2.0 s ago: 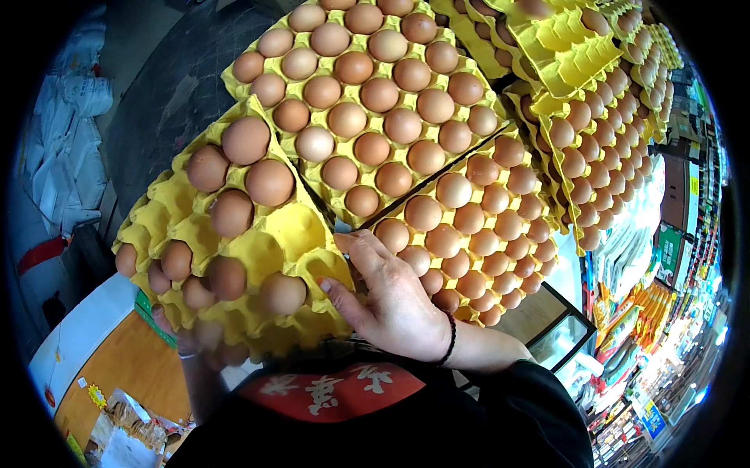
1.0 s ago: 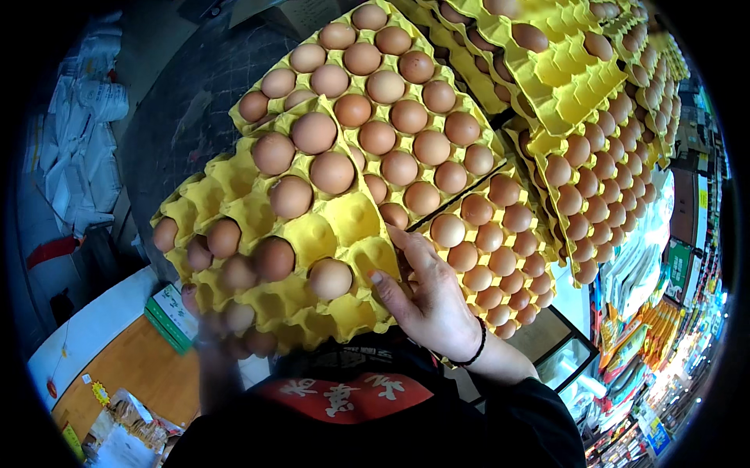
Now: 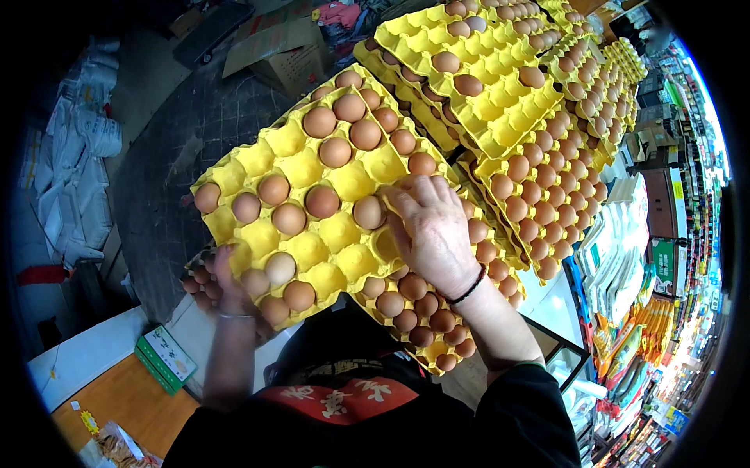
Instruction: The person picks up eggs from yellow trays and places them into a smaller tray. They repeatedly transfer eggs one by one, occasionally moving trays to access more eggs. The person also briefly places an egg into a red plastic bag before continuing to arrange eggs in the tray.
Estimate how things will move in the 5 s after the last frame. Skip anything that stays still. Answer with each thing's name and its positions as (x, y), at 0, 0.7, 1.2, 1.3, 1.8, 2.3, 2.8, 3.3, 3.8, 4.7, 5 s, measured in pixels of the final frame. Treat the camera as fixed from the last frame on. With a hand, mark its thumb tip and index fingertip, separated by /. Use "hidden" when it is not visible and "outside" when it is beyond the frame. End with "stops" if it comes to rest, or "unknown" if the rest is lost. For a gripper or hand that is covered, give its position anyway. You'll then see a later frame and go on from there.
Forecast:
yellow egg tray: (305, 205) (306, 200) (313, 208) (313, 206) (315, 207) (316, 205) (313, 212) (314, 213) (315, 212) (322, 207) (319, 207)
light brown egg: (369, 212) (378, 208) (491, 107) stops
brown egg: (366, 133) (365, 131) (368, 131) (365, 131) (367, 134) (435, 37) (418, 40) stops
brown egg: (319, 122) (318, 121) (320, 123) (318, 122) (322, 122) (321, 122) (315, 123) (314, 123) (313, 122) (429, 7) (418, 14)
brown egg: (273, 188) (274, 186) (277, 186) (275, 185) (276, 185) (278, 186) (278, 189) (278, 188) (281, 188) stops
dark brown egg: (322, 201) (322, 198) (326, 197) (325, 197) (325, 196) (327, 198) (327, 198) (329, 200) (331, 200) stops
brown egg: (289, 218) (289, 215) (292, 215) (292, 215) (292, 215) (294, 215) (295, 217) (296, 218) (297, 217) (305, 217) (303, 218)
left hand: (224, 248)/(237, 234) (225, 242)/(250, 224) (227, 248)/(248, 231) (227, 247)/(249, 231) (228, 243)/(256, 226) (230, 241)/(255, 229) (233, 247)/(256, 227) (233, 245)/(257, 224) (234, 245)/(259, 224) (232, 247)/(261, 227) (238, 244)/(267, 224)
right hand: (398, 221)/(393, 185) (397, 218)/(393, 184) (484, 109)/(499, 102) (460, 111)/(473, 94) (383, 144)/(368, 126) (432, 52)/(442, 29) (343, 103)/(346, 82) (320, 124)/(334, 105) (310, 127)/(325, 103) (418, 5)/outside (419, 12)/(427, 8)

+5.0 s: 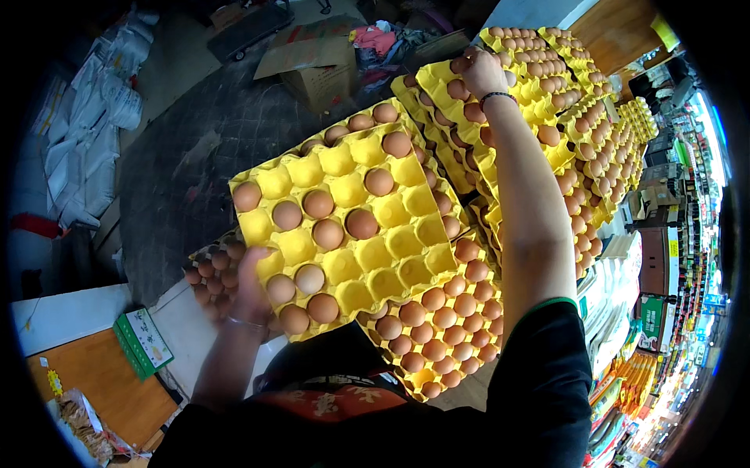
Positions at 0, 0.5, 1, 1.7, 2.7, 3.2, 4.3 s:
brown egg: (396, 144) (393, 144) (396, 134) (445, 73) stops
brown egg: (379, 181) (379, 181) (378, 182) (378, 181) (481, 85) stops
brown egg: (318, 204) (318, 203) (319, 205) (321, 204) (326, 199) (326, 200) (494, 101)
right hand: (460, 62)/(467, 58) (400, 150)/(392, 132) (404, 145)/(398, 123) (390, 169)/(380, 148) (474, 88)/(490, 86) (333, 209)/(339, 192) (490, 103)/(507, 113)

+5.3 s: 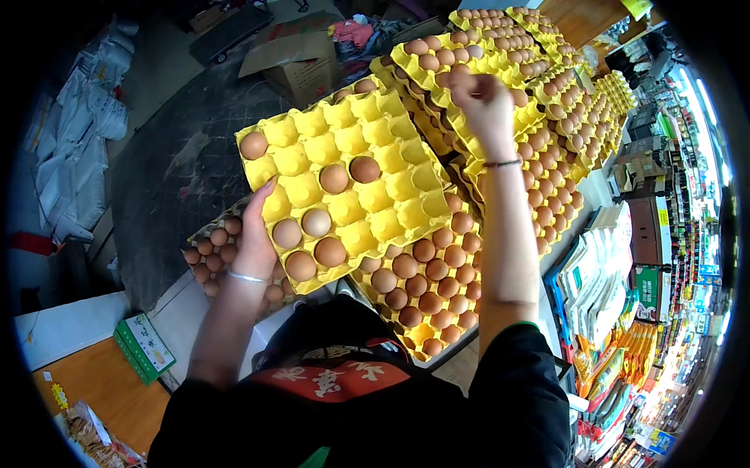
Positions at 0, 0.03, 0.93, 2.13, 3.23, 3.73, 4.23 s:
yellow egg tray: (346, 185) (345, 185) (370, 169) (377, 166) (395, 169) stops
pinkish brown egg: (461, 80) (480, 83) (475, 91) stops
dark brown egg: (364, 168) (363, 169) (397, 155) (492, 139) stops
brown egg: (334, 178) (333, 179) (366, 158) (359, 162) (501, 129) stops
brown egg: (253, 145) (251, 146) (287, 110) (297, 118) (445, 82) (473, 104) (480, 108)
pale cream egg: (315, 221) (314, 223) (343, 201) stops
light brown egg: (287, 233) (286, 234) (312, 208) (312, 204) (317, 203) hidden hidden
brown egg: (300, 266) (300, 266) (320, 242) (317, 233) (322, 234) (322, 234) hidden
brown egg: (329, 252) (329, 253) (352, 233) (344, 227) stops
left hand: (271, 179)/(296, 168) (272, 178)/(297, 167) (304, 148)/(328, 144) (298, 148)/(285, 117) (468, 96)/(473, 77) (482, 108)/(488, 97) (368, 204)/(373, 185)
right hand: (455, 84)/(466, 80) (466, 85)/(479, 83) (392, 164)/(414, 164) (368, 163)/(367, 153) (504, 125)/(515, 126) (506, 146)/(509, 148) (508, 95)/(520, 96)

